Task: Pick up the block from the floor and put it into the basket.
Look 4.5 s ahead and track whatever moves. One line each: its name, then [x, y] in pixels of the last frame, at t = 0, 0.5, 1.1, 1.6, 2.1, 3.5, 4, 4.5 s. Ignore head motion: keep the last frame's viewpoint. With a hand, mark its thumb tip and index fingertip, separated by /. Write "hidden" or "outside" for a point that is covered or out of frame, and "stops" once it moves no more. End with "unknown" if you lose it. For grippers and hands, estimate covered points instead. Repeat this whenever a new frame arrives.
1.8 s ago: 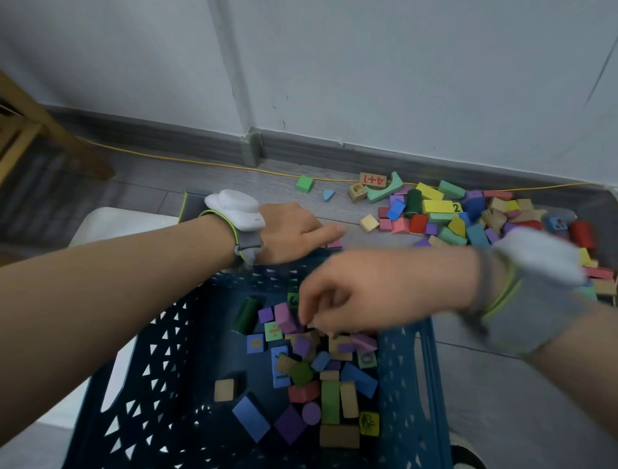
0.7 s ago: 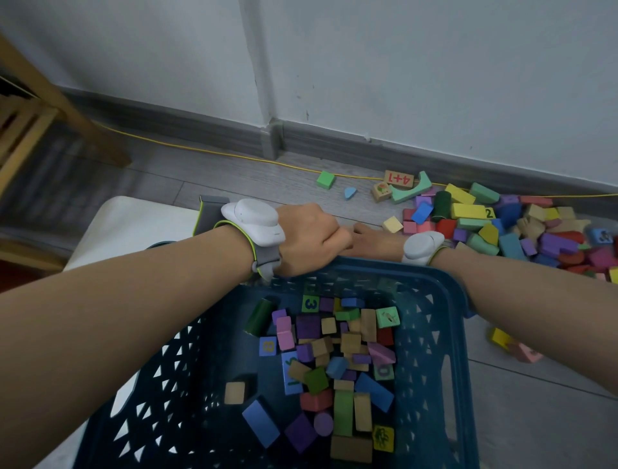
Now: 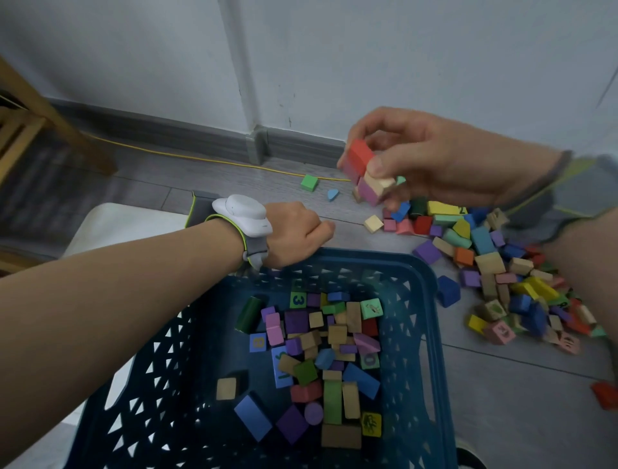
dark teal plastic basket: [270, 369] [270, 370] [273, 366] [278, 362] [289, 333] [295, 319] [296, 320] [290, 325]
handful of red, pink and plain blocks: [367, 172] [291, 354] [291, 354] [291, 354] hidden hidden hidden hidden
wooden block with green 2: [373, 223] [373, 223] hidden hidden [398, 134] [287, 347] stops
left hand: [334, 223]/[307, 237] [336, 220]/[303, 242] [352, 262]/[298, 249] [357, 247]/[304, 245] [364, 212]/[310, 212] [367, 210]/[315, 213] stops
right hand: [360, 190]/[344, 173] [349, 181]/[345, 174] [352, 242]/[349, 231] [371, 226]/[366, 219] [401, 122]/[382, 127] [394, 234]/[394, 216] unknown

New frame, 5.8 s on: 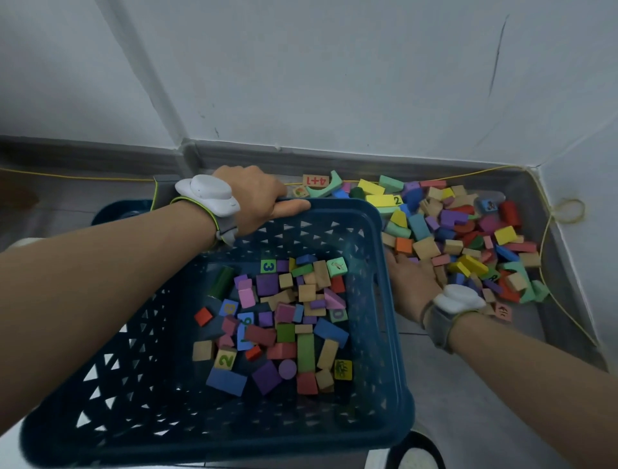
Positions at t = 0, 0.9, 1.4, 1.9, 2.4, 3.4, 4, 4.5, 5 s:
dark teal plastic basket: [232, 327] [234, 325] [237, 328] [275, 329] [290, 326] [295, 324] stops
handful of purple and blue blocks: hidden [392, 189] [305, 291] [335, 355] stops
handful of blue, green and pink blocks: hidden hidden hidden hidden hidden hidden hidden [459, 273] [405, 293]
left hand: [308, 206]/[269, 209] [308, 205]/[270, 209] [319, 205]/[283, 208] [353, 203]/[313, 206] [362, 202]/[329, 203] [391, 197]/[364, 209] stops
right hand: [381, 287]/[385, 258] [384, 194]/[385, 183] [304, 285]/[288, 263] [428, 324]/[429, 279] [421, 309]/[418, 291] [439, 217]/[432, 216] [424, 316]/[434, 283] [437, 275]/[444, 262] [406, 247]/[384, 236]

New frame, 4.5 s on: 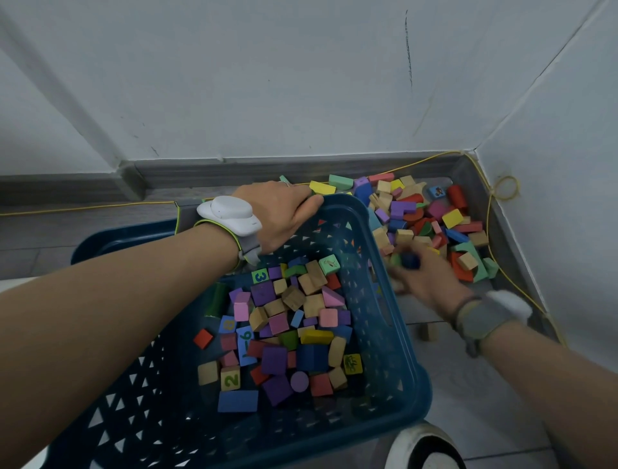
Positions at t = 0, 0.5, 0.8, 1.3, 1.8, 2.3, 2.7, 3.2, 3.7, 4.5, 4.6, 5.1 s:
handful of blue, green and pink blocks: [406, 261] [327, 289] [341, 312] [341, 312] [341, 312] [341, 312] [341, 312] [341, 312] [341, 312] hidden hidden hidden
handful of plain wooden blocks: hidden hidden hidden hidden [453, 289] [327, 275] [275, 315] [275, 315] [275, 315] hidden hidden hidden
handful of plain and pink blocks: hidden hidden hidden hidden hidden hidden [451, 290] [435, 294] [421, 299] [334, 327] stops
small red block: [500, 328] [500, 328] [500, 328] [500, 328] [500, 328] [500, 328] [500, 328] [500, 328] [500, 328] [500, 328] [492, 326] [464, 316]
left hand: [321, 195]/[302, 211] [325, 195]/[299, 212] [335, 198]/[312, 203] [337, 198]/[311, 206] [336, 198]/[314, 204] [335, 197]/[315, 204] [351, 207]/[332, 215] [352, 207]/[331, 214] [349, 209]/[333, 213] [352, 206]/[327, 216] stops
right hand: [388, 266]/[394, 253] [333, 243]/[312, 235] [411, 291]/[419, 275] [433, 311]/[426, 282] [429, 312]/[423, 287] [360, 224]/[349, 201] [445, 304]/[452, 280] [432, 304]/[432, 285] [421, 306]/[417, 285] [448, 253]/[444, 246] [466, 306]/[469, 288] [460, 313]/[469, 301]

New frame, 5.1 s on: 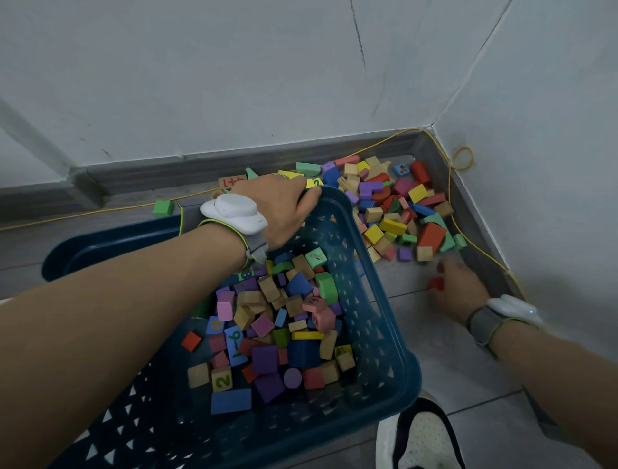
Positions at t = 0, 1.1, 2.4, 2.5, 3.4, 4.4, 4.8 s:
small red block: [436, 283] hidden hidden hidden [258, 268] stops
handful of wooden cubes with X block: hidden hidden hidden hidden [330, 218] [254, 347] [254, 347]
right hand: [433, 281]/[440, 269] [384, 268]/[392, 258] [358, 270]/[361, 255] [360, 272]/[361, 258] [322, 243]/[302, 226] unknown

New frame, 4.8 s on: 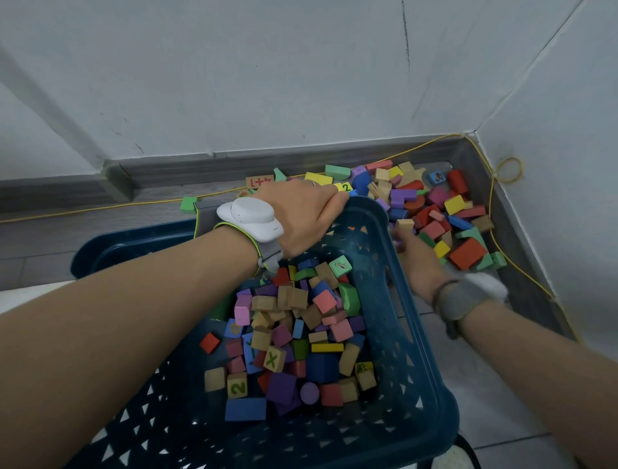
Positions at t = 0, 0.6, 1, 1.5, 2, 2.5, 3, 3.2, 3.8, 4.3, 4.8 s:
handful of numbered and blue blocks: [404, 242] [306, 336] [271, 398] stops
handful of plain and pink blocks: hidden hidden hidden hidden [406, 172] [304, 367] stops
handful of green, yellow and plain blocks: hidden hidden hidden hidden [432, 260] [432, 260] [421, 262] [413, 264] [412, 264] [412, 175] [317, 315]
right hand: [387, 239]/[388, 232] [393, 195]/[392, 195] [388, 278]/[384, 271] [378, 253]/[374, 239] [395, 181]/[390, 157] [412, 245]/[417, 227] [407, 281]/[410, 241] [406, 274]/[406, 252] [413, 270]/[404, 248] [417, 182]/[382, 150] [395, 219]/[394, 208]

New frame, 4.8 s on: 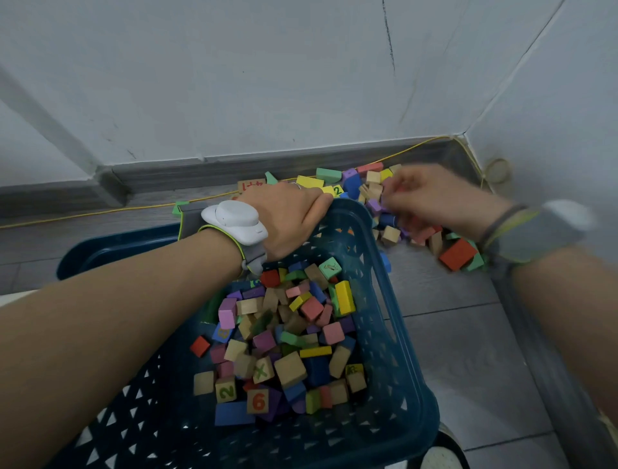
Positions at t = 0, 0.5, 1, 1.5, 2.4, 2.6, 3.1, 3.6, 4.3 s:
handful of blue, purple and plain blocks: hidden hidden hidden hidden [392, 160] [317, 294] [301, 351] stops
blue cylinder with small purple and plain blocks: hidden hidden hidden [386, 234] [386, 234] [385, 234] [382, 233] [365, 252] [321, 303]
right hand: [381, 220]/[381, 210] [378, 262]/[386, 238] [372, 267]/[373, 247] [388, 273]/[388, 257] [383, 173]/[358, 160] [367, 198]/[351, 196] [373, 252]/[385, 221] [374, 256]/[376, 245] [375, 199]/[361, 193]

